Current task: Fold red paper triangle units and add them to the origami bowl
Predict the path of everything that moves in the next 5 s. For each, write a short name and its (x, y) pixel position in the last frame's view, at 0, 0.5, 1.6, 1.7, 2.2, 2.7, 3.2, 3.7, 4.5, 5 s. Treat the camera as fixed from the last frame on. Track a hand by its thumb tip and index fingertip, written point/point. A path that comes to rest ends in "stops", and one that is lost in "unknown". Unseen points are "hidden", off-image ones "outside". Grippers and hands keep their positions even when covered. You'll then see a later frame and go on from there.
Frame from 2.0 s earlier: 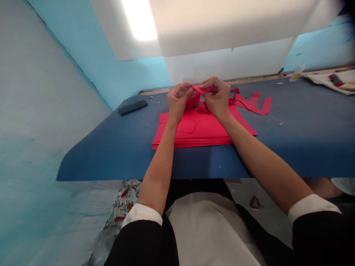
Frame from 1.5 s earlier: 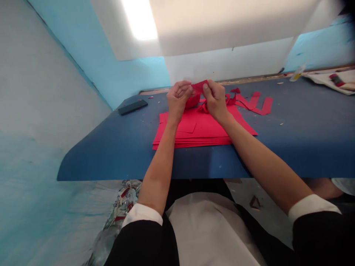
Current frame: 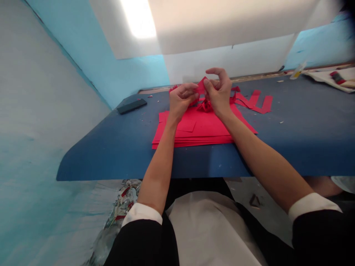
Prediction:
small folded red paper piece: (201, 86) (197, 82) (194, 76) (194, 76) (192, 77) (193, 79) stops
left hand: (200, 94)/(196, 87) (192, 90)/(191, 85) (194, 91)/(192, 87) (194, 89)/(192, 86) (197, 90)/(195, 87) (200, 88)/(194, 91) (199, 88)/(195, 93) (198, 87)/(193, 91) (198, 89)/(189, 92) (192, 86)/(191, 91)
right hand: (205, 76)/(206, 74) (195, 83)/(197, 84) (194, 89)/(196, 92) (193, 88)/(197, 91) (194, 85)/(197, 87) (195, 86)/(197, 91) (195, 85)/(197, 90) (195, 86)/(197, 90) (194, 83)/(205, 90) (196, 87)/(203, 89)

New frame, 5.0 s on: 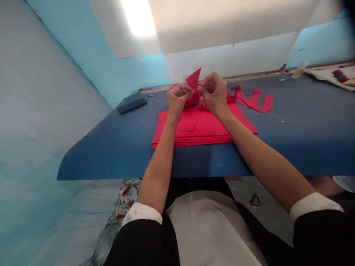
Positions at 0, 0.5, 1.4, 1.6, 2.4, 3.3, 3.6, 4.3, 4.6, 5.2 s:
small folded red paper piece: (194, 80) (195, 88) (197, 83) (197, 83) (198, 82) (197, 86) (200, 83) (195, 81) (197, 82) (198, 83)
right hand: (196, 86)/(204, 87) (191, 91)/(192, 88) (196, 83)/(197, 88) (196, 85)/(198, 89) (197, 82)/(200, 86) (195, 84)/(201, 77) (197, 81)/(205, 79) (199, 85)/(197, 91) (201, 85)/(203, 79) (202, 79)/(204, 86)

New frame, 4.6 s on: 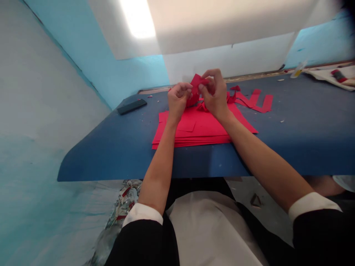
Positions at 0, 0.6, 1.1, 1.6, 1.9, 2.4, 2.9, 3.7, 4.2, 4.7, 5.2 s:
left hand: (194, 86)/(189, 89) (196, 87)/(192, 90) (196, 90)/(190, 87) (195, 86)/(189, 93) (196, 85)/(188, 94) (193, 86)/(187, 91) (198, 86)/(187, 86) (196, 90)/(196, 91) (198, 87)/(195, 88) (195, 86)/(191, 88) (198, 86)/(193, 92)
right hand: (201, 86)/(203, 81) (202, 81)/(203, 88) (193, 88)/(197, 88) (190, 88)/(196, 92) (190, 87)/(197, 92) (192, 84)/(203, 82) (191, 85)/(204, 82) (191, 87)/(202, 90) (194, 82)/(198, 83) (192, 86)/(198, 88) (193, 84)/(199, 90)

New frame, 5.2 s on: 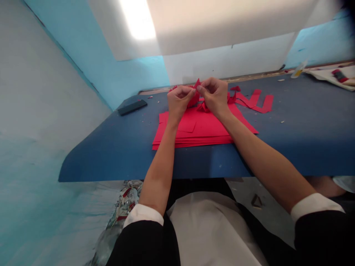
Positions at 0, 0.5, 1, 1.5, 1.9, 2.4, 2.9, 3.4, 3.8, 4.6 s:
left hand: (198, 87)/(194, 93) (200, 90)/(190, 90) (199, 88)/(191, 91) (194, 88)/(188, 89) (196, 88)/(190, 89) (200, 90)/(190, 89) (194, 81)/(188, 90) (197, 88)/(194, 90) stops
right hand: (193, 85)/(199, 90) (194, 84)/(203, 84) (190, 91)/(196, 90) (191, 87)/(197, 88) (191, 87)/(199, 91) (191, 88)/(197, 93) (193, 86)/(198, 91) (193, 83)/(195, 87) (193, 87)/(197, 96) (194, 89)/(195, 91)

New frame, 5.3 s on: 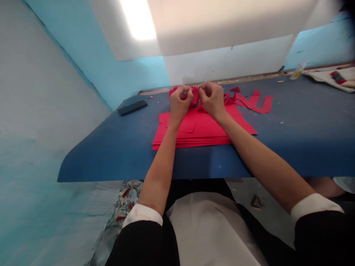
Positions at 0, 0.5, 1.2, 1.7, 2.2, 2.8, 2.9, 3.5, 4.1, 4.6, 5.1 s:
small folded red paper piece: (195, 91) (194, 94) (181, 94) (181, 104) (185, 104) (187, 98) (187, 96) (191, 96) (189, 103) (187, 103) (187, 106)
left hand: (195, 86)/(192, 92) (197, 92)/(190, 92) (191, 94)/(181, 100) (191, 105)/(183, 111) (195, 104)/(184, 109) (185, 97)/(177, 102) (183, 96)/(177, 99) (186, 99)/(184, 101) (194, 109)/(195, 106) (195, 109)/(195, 95) (195, 104)/(194, 97)
right hand: (196, 89)/(198, 94) (191, 89)/(198, 95) (189, 99)/(189, 92) (188, 109)/(184, 103) (192, 103)/(194, 104) (194, 97)/(197, 98) (195, 96)/(197, 96) (200, 94)/(195, 96) (192, 96)/(194, 93) (189, 95)/(194, 100) (188, 98)/(194, 104)

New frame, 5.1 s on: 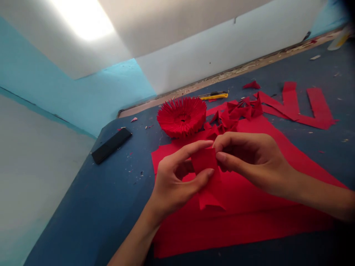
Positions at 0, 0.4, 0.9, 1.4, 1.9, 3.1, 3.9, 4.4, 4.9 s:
small folded red paper piece: (207, 174) (193, 162) (196, 150) (202, 150) (203, 155) (203, 173) (203, 163) (198, 158) (209, 165)
left hand: (224, 170)/(213, 145) (201, 149)/(182, 151) (183, 140)/(175, 144) (203, 156)/(200, 142) (201, 157)/(199, 151) (190, 152)/(183, 159) (192, 157)/(205, 163) (204, 169)/(187, 136) (215, 170)/(198, 154)
right hand: (206, 159)/(217, 161) (212, 186)/(203, 184) (213, 152)/(212, 153) (223, 151)/(205, 150) (226, 153)/(202, 153) (219, 168)/(201, 171) (212, 165)/(200, 150) (201, 177)/(209, 175) (214, 144)/(222, 143)

